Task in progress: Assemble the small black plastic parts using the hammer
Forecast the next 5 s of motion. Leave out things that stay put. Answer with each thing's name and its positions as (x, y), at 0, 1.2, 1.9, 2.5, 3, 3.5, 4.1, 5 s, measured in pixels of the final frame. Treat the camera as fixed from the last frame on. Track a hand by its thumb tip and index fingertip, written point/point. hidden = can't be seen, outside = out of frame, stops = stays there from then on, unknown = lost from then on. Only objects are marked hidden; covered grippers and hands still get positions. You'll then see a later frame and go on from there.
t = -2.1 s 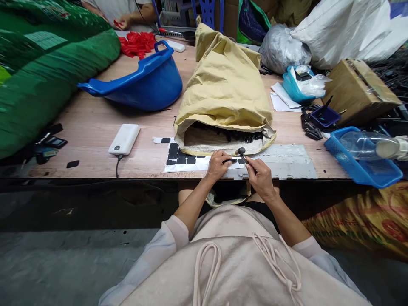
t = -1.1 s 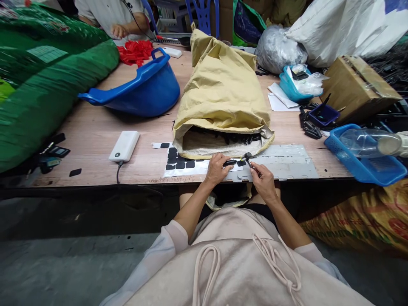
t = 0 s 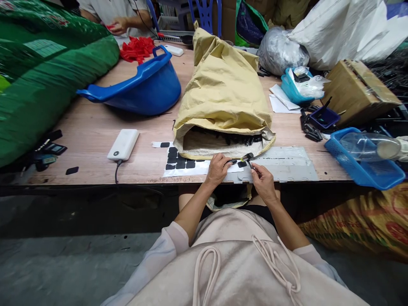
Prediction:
small hammer with black handle: (254, 168) (240, 171) (245, 169) (264, 165) stops
small black plastic part: (231, 162) (227, 164) (228, 164) (230, 165) (230, 164) (230, 197) hidden hidden
small black plastic part: hidden hidden hidden hidden hidden hidden (224, 145) (229, 163)
left hand: (230, 161)/(232, 160) (232, 165)/(231, 164) (230, 166)/(230, 163) (231, 165)/(231, 165) (229, 163)/(230, 164) (232, 199)/(233, 197) (229, 144)/(227, 147) (231, 166)/(230, 162)
right hand: (252, 169)/(249, 164) (240, 172)/(235, 165) (244, 170)/(240, 163) (259, 159)/(256, 154) stops

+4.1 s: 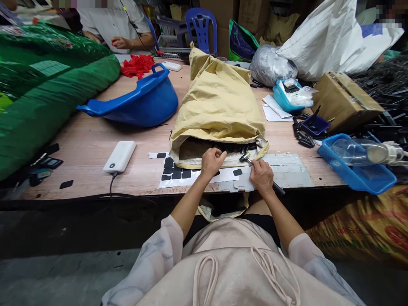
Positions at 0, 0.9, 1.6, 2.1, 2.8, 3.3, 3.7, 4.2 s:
small hammer with black handle: (259, 171) (259, 172) (238, 176) (241, 176) (264, 172) stops
small black plastic part: (220, 154) (226, 171) (224, 170) (226, 169) (226, 170) (228, 167) (228, 167) (235, 207)
left hand: (225, 153)/(223, 155) (227, 174)/(226, 171) (229, 173)/(226, 171) (229, 173)/(227, 170) (224, 173)/(226, 170) (223, 165)/(223, 172) (223, 164)/(221, 173) (232, 204)/(233, 206)
right hand: (253, 167)/(251, 161) (253, 166)/(251, 161) (237, 177)/(232, 170) (241, 177)/(235, 169) (261, 168)/(256, 160) (258, 170)/(254, 162) stops

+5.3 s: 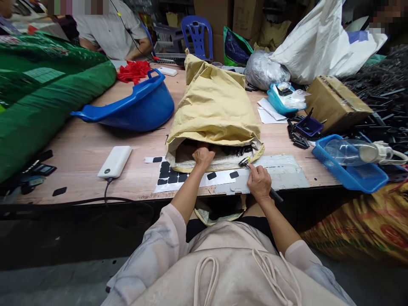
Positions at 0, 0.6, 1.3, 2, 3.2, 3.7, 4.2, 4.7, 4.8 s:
small hammer with black handle: (258, 177) (258, 176) (236, 181) (243, 178) (261, 177) stops
small black plastic part: hidden (224, 173) (222, 172) (224, 173) (225, 174) (221, 207) hidden hidden hidden
right hand: (253, 172)/(249, 165) (254, 171)/(250, 164) (235, 181)/(229, 173) (242, 178)/(236, 170) (255, 172)/(252, 165) stops

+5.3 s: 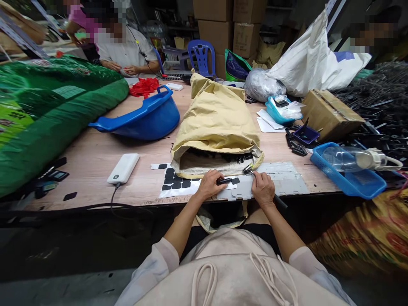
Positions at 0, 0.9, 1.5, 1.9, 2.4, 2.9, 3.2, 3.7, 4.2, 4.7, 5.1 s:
small hammer with black handle: (261, 183) (236, 185) (239, 187) (259, 181) (259, 181) (259, 181) (260, 181) (259, 183) (258, 182) (253, 180) (237, 185)
small black plastic part: (224, 181) (223, 180) (223, 180) (224, 181) (224, 181) (228, 211) hidden hidden hidden hidden hidden
left hand: (225, 184)/(223, 181) (227, 183)/(224, 180) (226, 182)/(225, 180) (224, 184)/(225, 179) (224, 183)/(224, 181) (229, 216)/(231, 211) (230, 202)/(233, 201) (205, 161)/(206, 158) (227, 183)/(230, 179) (227, 183)/(226, 180) (226, 182)/(225, 180)
right hand: (255, 178)/(253, 172) (233, 185)/(228, 177) (237, 185)/(233, 178) (253, 175)/(249, 169) (253, 176)/(249, 170) (252, 176)/(250, 170) (252, 176)/(249, 170) (252, 176)/(249, 170) (252, 176)/(249, 170) (249, 177)/(245, 170) (234, 185)/(229, 177)

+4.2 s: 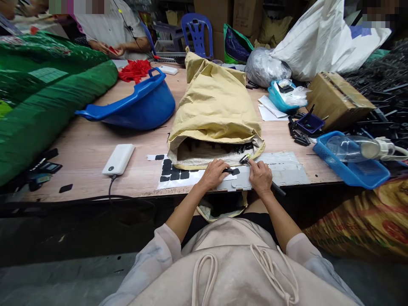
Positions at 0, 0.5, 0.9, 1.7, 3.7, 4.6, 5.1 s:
small hammer with black handle: (259, 173) (254, 171) (237, 176) (251, 170) (259, 173) (259, 171) (244, 173)
left hand: (227, 174)/(230, 169) (227, 173)/(226, 170) (226, 173)/(225, 171) (225, 173)/(226, 170) (192, 153)/(191, 151) (225, 174)/(226, 169) (226, 174)/(227, 170)
right hand: (252, 167)/(250, 160) (249, 168)/(245, 161) (234, 176)/(229, 168) (248, 168)/(244, 161) (252, 166)/(250, 161) (252, 166)/(250, 160) (242, 172)/(237, 165)

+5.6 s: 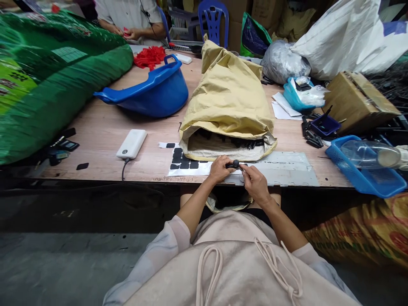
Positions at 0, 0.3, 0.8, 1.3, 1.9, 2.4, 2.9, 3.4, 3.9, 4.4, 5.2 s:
small hammer with black handle: (245, 173) (248, 173) (266, 168) (264, 169) (265, 169) (264, 169) (264, 170) (264, 170) (258, 167) (241, 175) (265, 168)
small black plastic part: (230, 165) (232, 166) (232, 167) (231, 167) (238, 202) hidden hidden hidden hidden hidden hidden
left hand: (233, 169)/(234, 166) (233, 169)/(235, 165) (233, 170)/(234, 165) (232, 170)/(234, 166) (238, 205)/(240, 201) (237, 205)/(239, 202) unknown
right hand: (244, 171)/(239, 164) (248, 171)/(242, 164) (260, 163)/(255, 157) (258, 164)/(255, 157) (258, 164)/(255, 157) (258, 164)/(255, 158) (257, 164)/(255, 158) (257, 164)/(255, 157) (255, 164)/(251, 157) (241, 172)/(235, 165) (259, 162)/(255, 156)

